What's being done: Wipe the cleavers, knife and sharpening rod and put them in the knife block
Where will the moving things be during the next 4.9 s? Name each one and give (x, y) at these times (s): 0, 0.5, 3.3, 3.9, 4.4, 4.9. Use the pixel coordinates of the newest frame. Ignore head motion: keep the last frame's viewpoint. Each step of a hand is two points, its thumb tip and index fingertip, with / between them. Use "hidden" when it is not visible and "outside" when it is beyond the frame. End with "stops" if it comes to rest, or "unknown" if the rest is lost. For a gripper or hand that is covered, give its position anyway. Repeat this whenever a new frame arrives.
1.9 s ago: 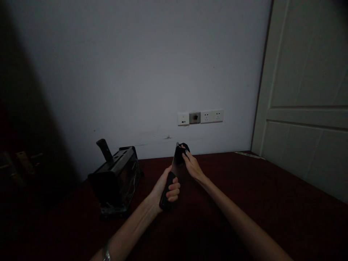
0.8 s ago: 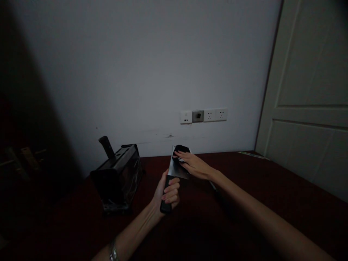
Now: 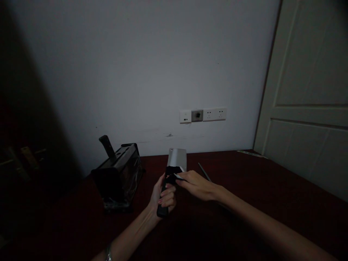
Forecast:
steel cleaver with black handle: (173, 174) (169, 180) (171, 179) (175, 172) (176, 173) (175, 176)
black and white wiping cloth: (174, 174) (193, 145) (199, 161) (204, 146) (190, 150) (188, 155)
left hand: (167, 175)/(165, 187) (165, 178)/(161, 192) (179, 185)/(175, 198) (180, 184)/(178, 191) (182, 186)/(179, 193) (181, 187)/(177, 193)
right hand: (177, 181)/(171, 188) (200, 137)/(196, 146) (209, 151)/(205, 156) (211, 143)/(208, 151) (191, 155)/(188, 149) (188, 166)/(181, 154)

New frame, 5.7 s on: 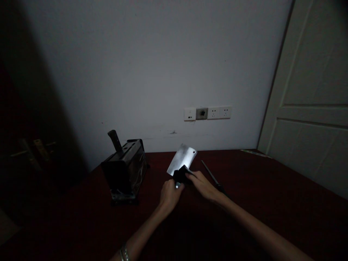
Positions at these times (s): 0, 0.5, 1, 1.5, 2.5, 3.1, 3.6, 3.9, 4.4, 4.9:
steel cleaver with black handle: (181, 164) (179, 171) (184, 160) (182, 157) (172, 175) (173, 175) (175, 178) (178, 177) (182, 180) (187, 166)
black and white wiping cloth: (182, 175) (185, 149) (174, 168) (176, 171) (205, 162) (205, 166) (202, 167) (202, 167) (197, 170) (192, 182)
left hand: (182, 184)/(180, 186) (184, 183)/(180, 187) (179, 187)/(177, 187) (181, 182)/(180, 188) (172, 168)/(175, 181) (173, 170)/(176, 183) (178, 175)/(177, 184) (185, 182)/(179, 186) (184, 186)/(180, 190) (182, 192)/(183, 190)
right hand: (187, 173)/(183, 179) (186, 154)/(183, 145) (173, 180)/(169, 169) (180, 166)/(177, 173) (214, 156)/(212, 155) (206, 163)/(206, 161) (203, 164)/(202, 165) (203, 164)/(202, 166) (196, 171)/(195, 175) (191, 183)/(188, 188)

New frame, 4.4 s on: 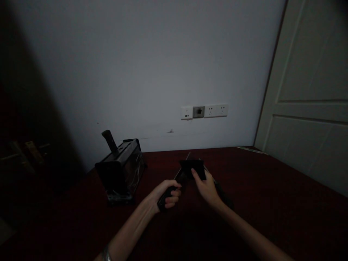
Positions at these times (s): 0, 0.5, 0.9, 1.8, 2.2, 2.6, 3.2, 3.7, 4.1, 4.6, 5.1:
steel cleaver with black handle: (177, 179) (182, 165) (184, 165) (180, 177) (179, 178) (181, 179) (180, 171) (183, 163) stops
black and white wiping cloth: (193, 169) (188, 180) (189, 179) (195, 175) (189, 183) (192, 181) (209, 164) (190, 183) (192, 184) (193, 185) (203, 177)
left hand: (180, 186)/(175, 189) (178, 191)/(178, 189) (178, 192)/(179, 190) (185, 193)/(182, 191) (184, 195)/(182, 194) (190, 192)/(186, 192) (183, 179)/(183, 188) (189, 189)/(184, 188) stops
right hand: (192, 170)/(191, 173) (186, 182)/(184, 187) (190, 180)/(189, 187) (190, 177)/(189, 169) (191, 189)/(183, 181) (193, 184)/(188, 177) (202, 163)/(204, 160) (191, 191)/(182, 178) (190, 192)/(183, 180) (190, 190)/(185, 182) (199, 177)/(198, 173)

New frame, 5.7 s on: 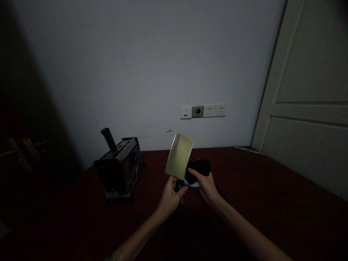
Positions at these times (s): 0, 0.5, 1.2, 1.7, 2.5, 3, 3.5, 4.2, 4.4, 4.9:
steel cleaver with black handle: (179, 163) (181, 168) (181, 168) (180, 167) (182, 164) (183, 165) (179, 167) (185, 168) (185, 167) (184, 163)
black and white wiping cloth: (198, 172) (200, 173) (199, 173) (195, 172) (184, 187) (186, 187) (189, 188) (216, 162) (218, 162) (183, 186)
left hand: (187, 186)/(181, 183) (185, 184)/(186, 188) (190, 186)/(188, 187) (182, 187)/(181, 185) (180, 187)/(181, 183) (183, 186)/(181, 183) (181, 185)/(174, 183) (181, 182)/(176, 185) stops
right hand: (190, 169)/(192, 166) (191, 169)/(193, 168) (191, 170)/(191, 169) (190, 171)/(192, 171) (186, 190)/(176, 181) (187, 191)/(178, 181) (188, 192)/(180, 181) (211, 160)/(210, 157) (211, 161)/(211, 154) (187, 191)/(177, 179)

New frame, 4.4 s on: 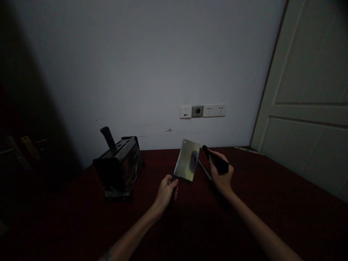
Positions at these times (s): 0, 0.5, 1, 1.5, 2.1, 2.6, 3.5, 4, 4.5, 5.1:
steel cleaver with black handle: (184, 166) (183, 162) (184, 162) (179, 163) (187, 164) (184, 166) (181, 166) (179, 166) (175, 169) (174, 165)
black and white wiping cloth: (217, 161) (182, 185) (185, 184) (195, 174) (198, 173) (198, 174) (190, 184) (191, 182) (188, 185) (187, 197)
left hand: (180, 180)/(176, 183) (179, 180)/(176, 183) (180, 181)/(176, 184) (178, 181)/(174, 179) (180, 185)/(177, 181) (186, 185)/(184, 187) (184, 181)/(182, 185) (183, 179)/(180, 185) (181, 181)/(177, 182) (172, 182)/(175, 179)
right hand: (210, 160)/(210, 153) (186, 191)/(176, 178) (186, 189)/(178, 178) (190, 174)/(188, 170) (189, 168)/(191, 169) (189, 168)/(191, 169) (188, 187)/(180, 177) (191, 185)/(183, 175) (194, 187)/(182, 177) (187, 206)/(182, 193)

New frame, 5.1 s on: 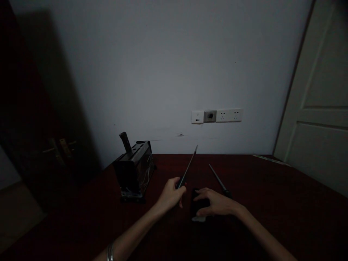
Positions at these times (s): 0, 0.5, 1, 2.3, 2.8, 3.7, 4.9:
steel cleaver with black handle: (186, 172) (150, 134) (122, 109) (119, 123) (124, 125) (126, 127) (130, 135)
left hand: (185, 189)/(187, 186) (141, 138)/(138, 143) (117, 94)/(108, 101) (123, 106)/(113, 107) (126, 109)/(120, 111) (129, 112)/(121, 113) (131, 123)/(122, 120)
right hand: (199, 214)/(194, 201) (202, 193)/(200, 193) (203, 194)/(201, 194) (202, 196)/(200, 195) (203, 195)/(201, 195) (203, 196)/(201, 196) (203, 194)/(200, 192)

